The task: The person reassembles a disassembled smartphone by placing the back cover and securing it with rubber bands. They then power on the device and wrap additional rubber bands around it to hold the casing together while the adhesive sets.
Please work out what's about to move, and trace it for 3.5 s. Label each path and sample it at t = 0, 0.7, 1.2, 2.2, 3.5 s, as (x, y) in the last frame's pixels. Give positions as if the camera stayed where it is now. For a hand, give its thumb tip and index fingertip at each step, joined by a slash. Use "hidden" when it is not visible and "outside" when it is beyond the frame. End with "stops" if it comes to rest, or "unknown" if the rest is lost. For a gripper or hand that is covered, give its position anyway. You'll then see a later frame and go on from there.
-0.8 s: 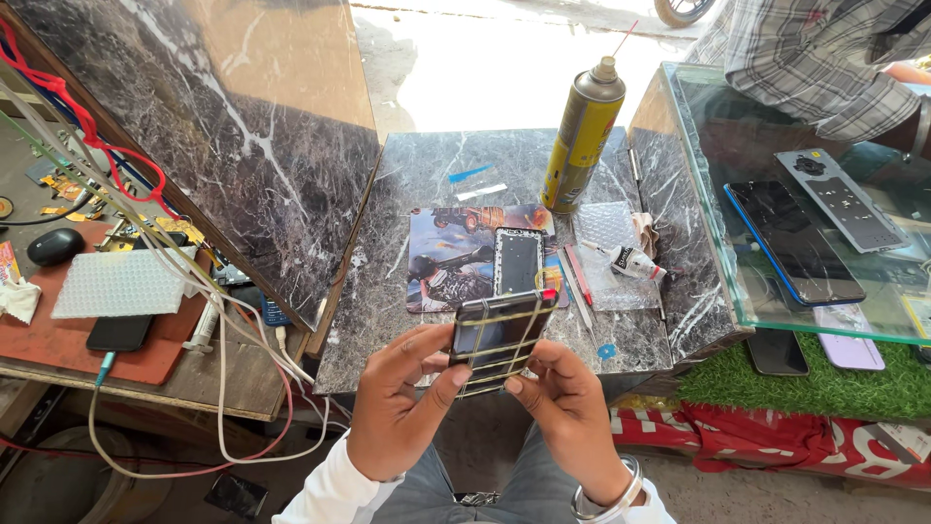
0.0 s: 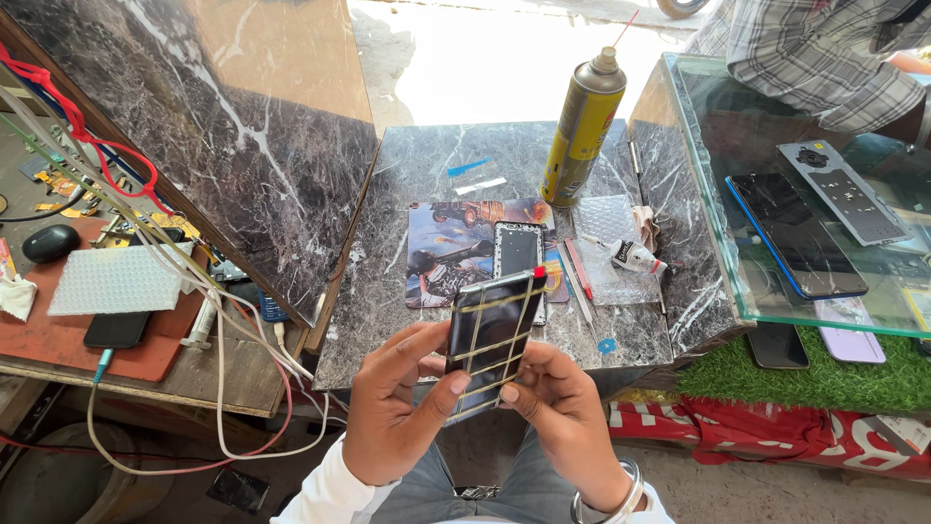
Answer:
smartphone wrapped in rubber bands: (492, 345) (472, 354) (475, 356) (473, 361) (482, 342)
left hand: (463, 380)/(456, 317) (490, 378)/(456, 295) (500, 381)/(462, 296) (460, 356)/(455, 301) (434, 377)/(453, 301)
right hand: (510, 393)/(511, 348) (498, 395)/(476, 360) (496, 398)/(470, 362) (491, 405)/(459, 366) (517, 389)/(490, 356)

